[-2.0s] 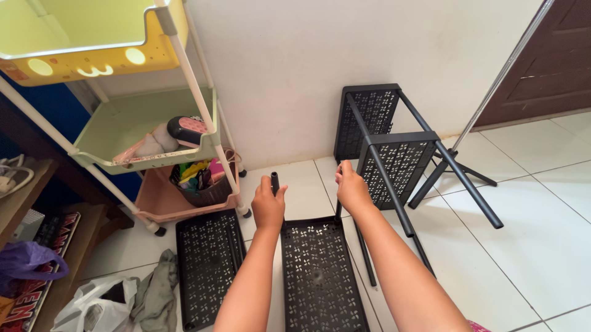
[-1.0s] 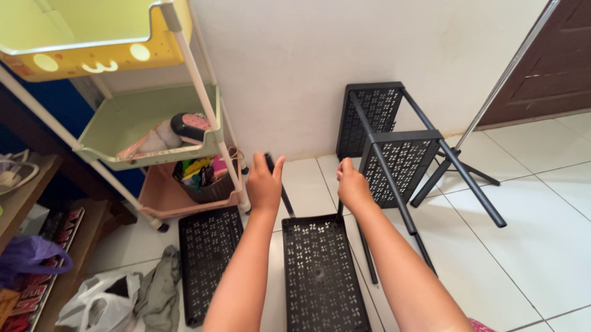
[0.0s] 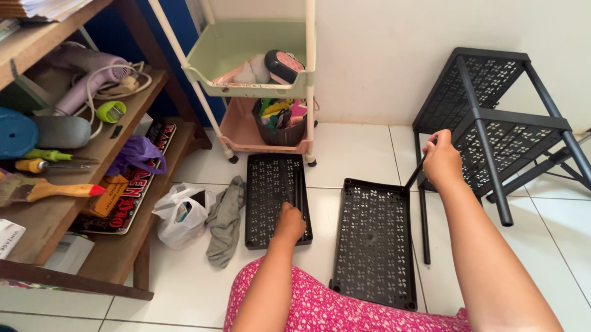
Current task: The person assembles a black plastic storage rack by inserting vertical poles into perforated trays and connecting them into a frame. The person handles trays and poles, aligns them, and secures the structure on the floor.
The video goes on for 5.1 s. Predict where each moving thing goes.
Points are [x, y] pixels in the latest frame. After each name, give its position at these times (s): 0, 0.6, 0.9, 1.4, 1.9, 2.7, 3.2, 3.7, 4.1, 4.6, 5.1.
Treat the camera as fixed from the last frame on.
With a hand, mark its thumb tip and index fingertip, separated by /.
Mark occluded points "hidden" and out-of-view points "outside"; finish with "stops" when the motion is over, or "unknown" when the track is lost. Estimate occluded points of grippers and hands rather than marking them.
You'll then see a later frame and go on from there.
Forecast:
black perforated tray: [374, 240] [377, 239] [375, 237] [376, 236] [377, 235] [377, 238] [376, 235] [374, 236] [376, 239] [367, 220] [365, 217]
black pole: [421, 164] [423, 155] [421, 150] [423, 147] [424, 146] [421, 148] [394, 141] [290, 195] [303, 192] [313, 189] [404, 240]
left hand: [298, 221]/[297, 215] [377, 250]/[381, 217] [377, 254]/[384, 218] [378, 253]/[384, 217] [378, 253]/[385, 218] [377, 254]/[384, 218] [390, 218]/[378, 194] [296, 219]/[282, 216] [298, 225]/[286, 215] [309, 219]/[308, 210] [261, 215]/[248, 210]
right hand: [429, 144]/[433, 141] [424, 147]/[433, 129] [419, 149]/[425, 142] [417, 154]/[420, 147] [409, 163]/[416, 150] [408, 169]/[412, 166] [381, 156]/[394, 158] [359, 244]/[369, 224] [390, 259]/[404, 243] [401, 250]/[407, 217] [402, 253]/[404, 228]

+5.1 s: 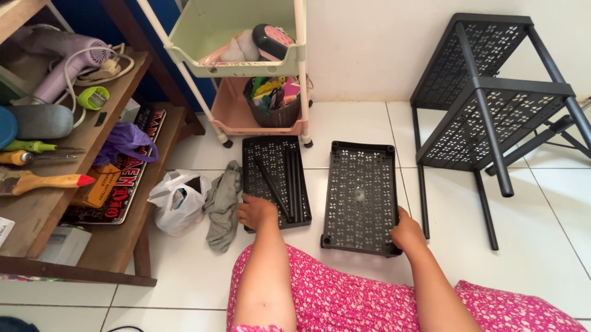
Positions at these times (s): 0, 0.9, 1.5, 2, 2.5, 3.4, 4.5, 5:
black perforated tray: [361, 196] [373, 196] [377, 197] [358, 201] [356, 202] [286, 199] hidden hidden
black perforated tray: [275, 181] [289, 192] [329, 184] [355, 192] [354, 192] [284, 188] [275, 194] [275, 194]
black two-tier rack frame: [486, 92] [486, 92] [486, 92] [486, 92] [486, 92] [486, 92] [439, 126] [409, 132]
black pole: [493, 142] [493, 142] [493, 142] [493, 142] [493, 142] [493, 142] [392, 171] [347, 197]
left hand: [256, 200]/[242, 196] [255, 211]/[249, 202] [288, 209]/[284, 189] [322, 220]/[312, 197] [320, 211]/[312, 204] [251, 211]/[240, 201] [338, 192]/[345, 186] [370, 157]/[358, 129]
right hand: [399, 230]/[400, 205] [414, 225]/[416, 208] [398, 224]/[403, 207] [395, 217]/[391, 210] [395, 208]/[389, 212] [318, 208]/[320, 198] [387, 198]/[402, 174] [368, 219]/[372, 211]

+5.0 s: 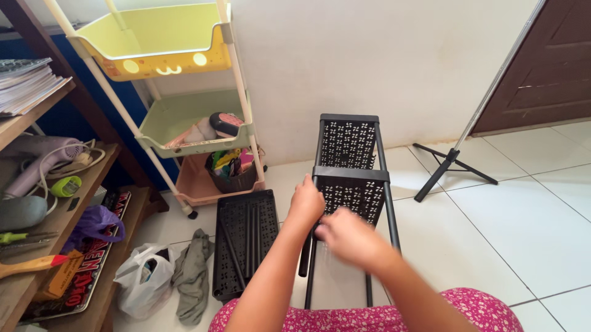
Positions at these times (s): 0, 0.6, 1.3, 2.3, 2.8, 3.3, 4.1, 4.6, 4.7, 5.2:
black pole: [308, 231] hidden hidden hidden hidden [312, 225] [308, 229] [258, 224] [258, 230] [261, 238]
left hand: [318, 193]/[305, 173] [325, 188]/[303, 174] [317, 184]/[308, 187] [319, 174]/[307, 185] [319, 175]/[306, 185] [321, 176]/[315, 196] [321, 190]/[321, 196] [262, 212]/[254, 203] [264, 221]/[256, 213] [274, 239]/[274, 227]
right hand: [319, 231]/[323, 227] [340, 186]/[360, 163] [343, 176]/[356, 164] stops

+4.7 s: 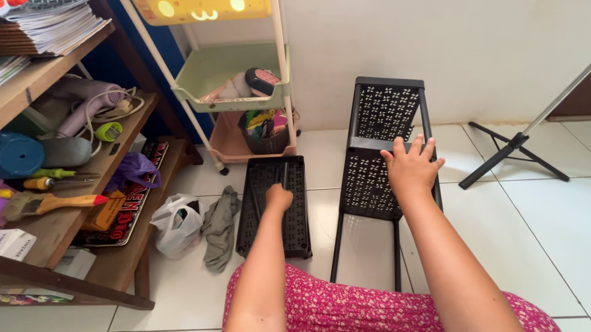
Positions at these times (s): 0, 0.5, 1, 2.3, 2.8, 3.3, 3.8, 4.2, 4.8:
black pole: [283, 194] [285, 202] [292, 206] stops
black pole: [438, 196] [438, 196] [438, 196] hidden hidden hidden [439, 211] [439, 222] hidden
left hand: [290, 186]/[283, 176] [298, 205]/[299, 193] [382, 137]/[383, 129] [395, 150]/[379, 137] stops
right hand: [382, 152]/[400, 136] [383, 152]/[401, 137] [383, 154]/[398, 138] [415, 156]/[430, 164] [415, 156]/[430, 165] [415, 156]/[432, 165] [414, 162]/[417, 170] [412, 157]/[425, 172] [411, 155]/[437, 148]

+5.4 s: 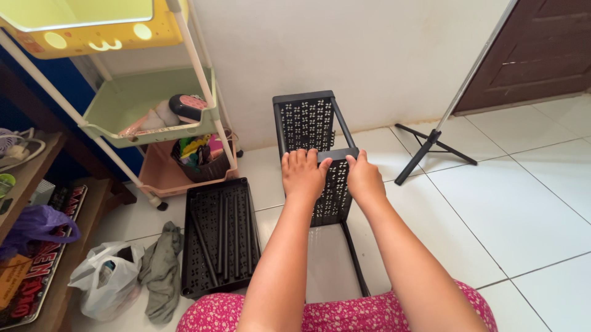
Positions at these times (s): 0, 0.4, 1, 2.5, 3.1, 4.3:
black two-tier rack frame: [313, 157] [315, 157] [315, 157] [324, 165] [347, 171] [328, 162]
black pole: hidden [351, 219] [240, 206] [247, 228] stops
black pole: [356, 259] [356, 259] [356, 259] [356, 259] [356, 259] [275, 214]
left hand: [330, 161]/[313, 151] [324, 158]/[317, 145] [249, 216]/[232, 205] [275, 223]/[267, 205] [297, 199]/[299, 190] [293, 166]/[283, 150]
right hand: [349, 161]/[364, 157] [347, 137]/[347, 138] [285, 183]/[296, 151] [362, 173]/[381, 159] [388, 191]/[411, 190] [347, 186]/[362, 157]

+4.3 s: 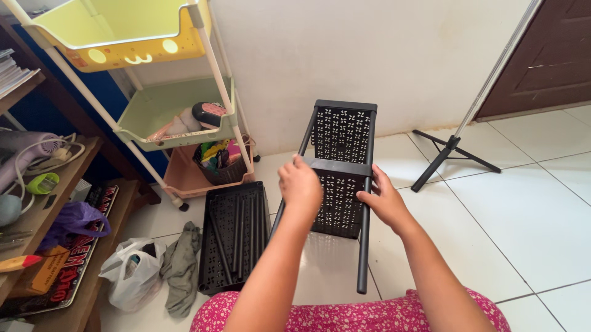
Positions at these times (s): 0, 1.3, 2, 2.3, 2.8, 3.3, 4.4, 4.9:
left hand: [305, 171]/[295, 157] [307, 169]/[294, 178] stops
right hand: [357, 192]/[374, 164] [361, 181]/[354, 153] stops

